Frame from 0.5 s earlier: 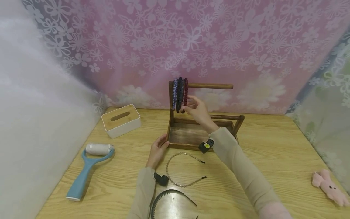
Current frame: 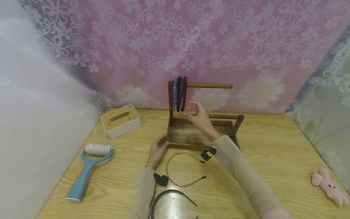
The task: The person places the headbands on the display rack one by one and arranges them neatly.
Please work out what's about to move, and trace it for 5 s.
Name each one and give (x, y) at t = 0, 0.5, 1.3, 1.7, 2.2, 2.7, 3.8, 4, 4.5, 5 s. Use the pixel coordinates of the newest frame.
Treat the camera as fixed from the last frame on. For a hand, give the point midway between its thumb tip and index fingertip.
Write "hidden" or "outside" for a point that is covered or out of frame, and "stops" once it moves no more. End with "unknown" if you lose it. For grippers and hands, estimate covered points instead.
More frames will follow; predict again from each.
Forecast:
black toothed headband: (166, 202) (166, 202) (166, 202) (166, 202) (165, 199) (169, 199) (201, 170) (209, 159) (243, 124) (257, 107)
right hand: (190, 108) (190, 140) (169, 202) outside outside outside (209, 166) (216, 156) (243, 126) (259, 111)

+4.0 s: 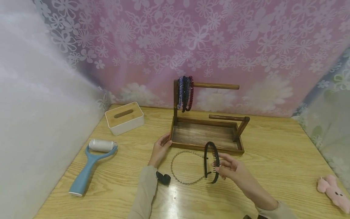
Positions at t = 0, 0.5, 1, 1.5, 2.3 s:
black toothed headband: (213, 161) (249, 127) (265, 109) (263, 96) (224, 94)
right hand: (220, 158) (249, 129) (266, 115) (264, 100) (226, 96)

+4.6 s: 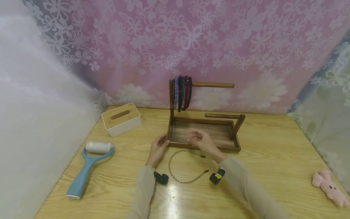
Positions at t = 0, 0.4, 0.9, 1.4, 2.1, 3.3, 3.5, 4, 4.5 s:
thin gold twisted headband: (185, 166) (185, 166) (185, 166) (183, 166) (188, 160) (236, 135) (245, 126) (248, 111) (248, 97)
right hand: (192, 136) (189, 156) (185, 178) (186, 183) (190, 175) (238, 138) (247, 131) (251, 117) (249, 105)

